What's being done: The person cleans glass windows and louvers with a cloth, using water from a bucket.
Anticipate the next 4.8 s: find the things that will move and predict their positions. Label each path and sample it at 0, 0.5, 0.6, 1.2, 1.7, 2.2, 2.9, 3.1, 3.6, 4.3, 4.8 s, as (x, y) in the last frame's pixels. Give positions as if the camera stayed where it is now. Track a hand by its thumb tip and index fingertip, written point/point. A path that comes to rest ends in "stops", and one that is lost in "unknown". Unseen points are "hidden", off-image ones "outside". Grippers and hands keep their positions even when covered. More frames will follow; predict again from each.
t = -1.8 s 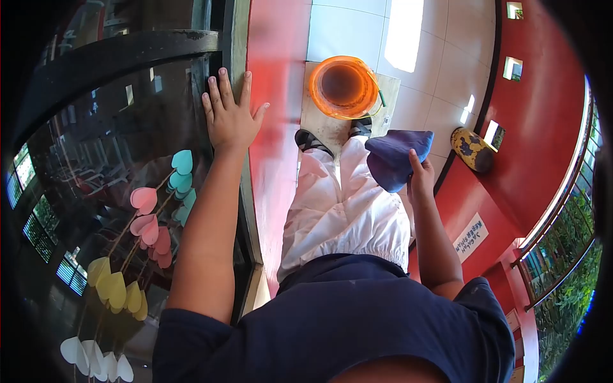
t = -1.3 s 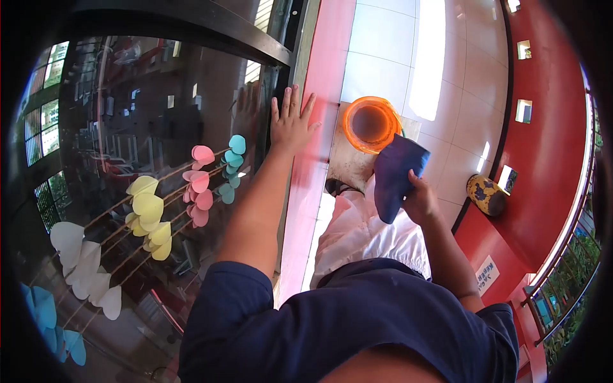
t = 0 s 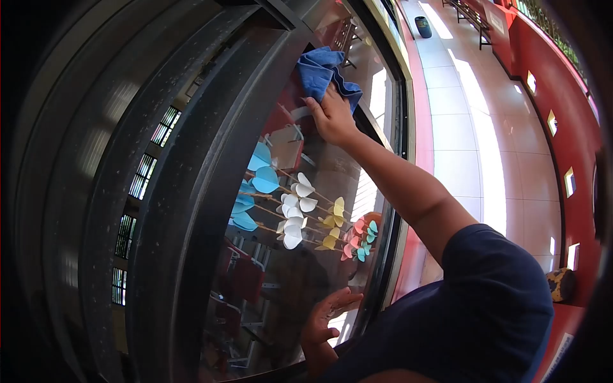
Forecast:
blue cleaning cloth: (324, 75) (285, 145) (271, 233) (302, 218) (296, 149) (289, 154) (230, 373) (247, 293) (236, 356) (226, 373) outside
left hand: (335, 335)/(345, 288) (328, 342)/(349, 294) (336, 342)/(361, 307) (334, 355)/(345, 314) (302, 364)/(337, 319) (313, 364)/(341, 321) (361, 336)/(357, 308) (362, 337)/(361, 305) (362, 339)/(356, 302) (356, 340)/(345, 306) (362, 336)/(355, 302)
right hand: (311, 104)/(308, 84) (274, 195)/(262, 166) (292, 264)/(261, 259) (319, 238)/(297, 229) (310, 184)/(288, 158) (279, 187)/(277, 168) outside (265, 308)/(233, 301) (266, 363)/(239, 374) outside outside

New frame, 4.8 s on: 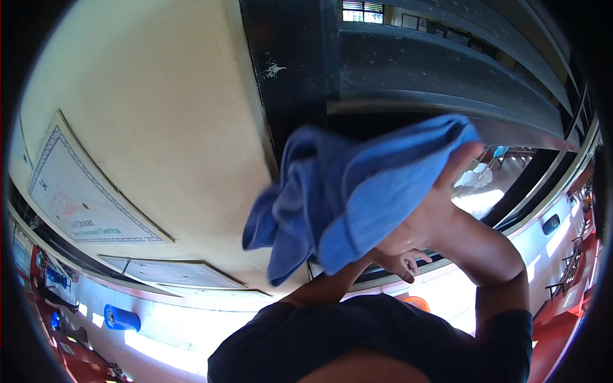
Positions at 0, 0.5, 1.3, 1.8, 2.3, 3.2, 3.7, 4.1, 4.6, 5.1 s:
blue cleaning cloth: (350, 191) (377, 100) (345, 236) (323, 221) (386, 191) (535, 164) (460, 195) (495, 197) (479, 194) (518, 170)
left hand: (413, 282)/(429, 257) (412, 284)/(427, 259) (390, 303)/(397, 279) (375, 304)/(377, 282) (380, 300)/(384, 277) (470, 273)/(450, 253) (516, 286)/(515, 260) (493, 252)/(505, 236) (465, 233)/(471, 235) (515, 184)/(530, 178)
right hand: (352, 209)/(336, 193) (349, 192)/(343, 169) (353, 270)/(345, 258) (309, 256)/(302, 219) (378, 216)/(379, 186) (518, 170)/(532, 157) (455, 220)/(457, 207) (482, 231)/(482, 222) (488, 211)/(490, 203) (519, 215)/(522, 210)

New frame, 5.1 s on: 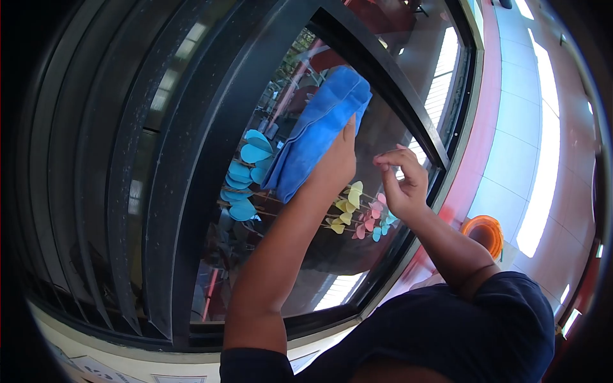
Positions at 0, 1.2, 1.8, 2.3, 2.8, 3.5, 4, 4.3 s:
blue cleaning cloth: (318, 132) (381, 156) (400, 164) (413, 194) (338, 286) (264, 269) (301, 240) (221, 316)
left hand: (341, 141)/(347, 104) (400, 169)/(394, 135) (416, 161)/(418, 138) (435, 176)/(434, 169) (360, 280)/(350, 268) (282, 265)/(262, 250) (321, 240)/(305, 228) (235, 306)/(211, 308)
right hand: (384, 167)/(379, 160) (386, 90)/(389, 61) (388, 90)/(393, 59) (388, 88)/(394, 59) (388, 88)/(395, 61) (385, 93)/(396, 58) (301, 203)/(286, 167) (301, 208)/(281, 175)

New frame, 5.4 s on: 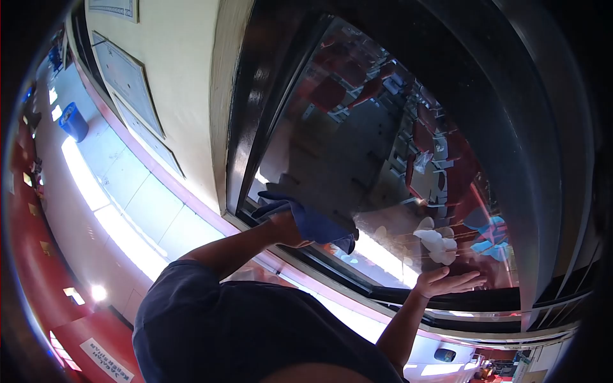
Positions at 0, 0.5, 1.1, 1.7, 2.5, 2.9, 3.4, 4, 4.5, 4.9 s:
blue cleaning cloth: (308, 222) (383, 224) (424, 246) (440, 212) (477, 272) (494, 294) (495, 295) (420, 292) (411, 295) (480, 301)
left hand: (319, 237)/(336, 225) (374, 253)/(401, 248) (422, 249)/(453, 243) (323, 227)/(350, 198) (277, 231)/(302, 183) (324, 224)/(353, 180) (358, 219)/(389, 178) (372, 217)/(400, 178) (373, 216)/(403, 175) (333, 205)/(362, 153)
right hand: (448, 268)/(480, 270) (449, 270)/(480, 272) (358, 245)/(407, 247) (388, 220)/(444, 196) (459, 260)/(497, 265) (486, 282)/(513, 296) (491, 282)/(512, 296) (411, 281)/(433, 287) (399, 287)/(421, 294) (480, 292)/(492, 301)

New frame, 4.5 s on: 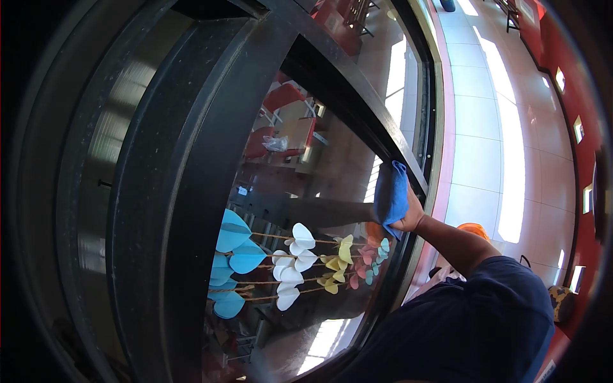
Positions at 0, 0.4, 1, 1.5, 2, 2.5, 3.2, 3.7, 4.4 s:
blue cleaning cloth: (394, 196) (335, 165) (312, 150) (258, 303) outside outside outside (332, 367) (345, 355)
left hand: outside/(241, 381) outside outside outside outside unknown
right hand: (386, 222)/(388, 178) (317, 183)/(326, 123) (286, 147)/(277, 85) (251, 309)/(217, 262) outside outside outside (342, 369)/(323, 380) (332, 368)/(319, 371)

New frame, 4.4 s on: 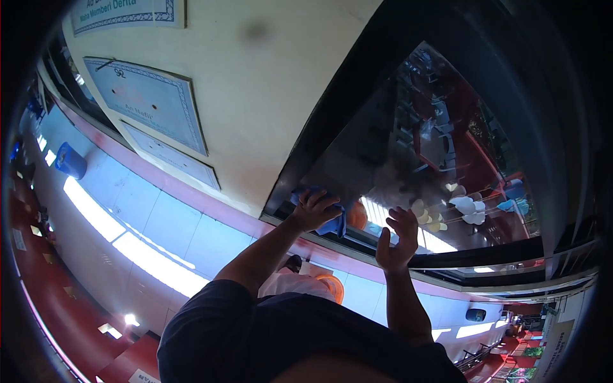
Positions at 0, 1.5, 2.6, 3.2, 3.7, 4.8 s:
blue cleaning cloth: (321, 213) (418, 265) (430, 230) (462, 180) (526, 248) (516, 250)
left hand: (333, 213)/(338, 211) (338, 290)/(353, 271) (305, 278)/(314, 263) (342, 265)/(353, 248) (384, 208)/(400, 184) (399, 215)/(416, 192)
right hand: (380, 229)/(383, 218) (406, 235)/(404, 219) (412, 228)/(430, 224) (440, 193)/(458, 174) (514, 237)/(533, 235) (505, 250)/(519, 248)

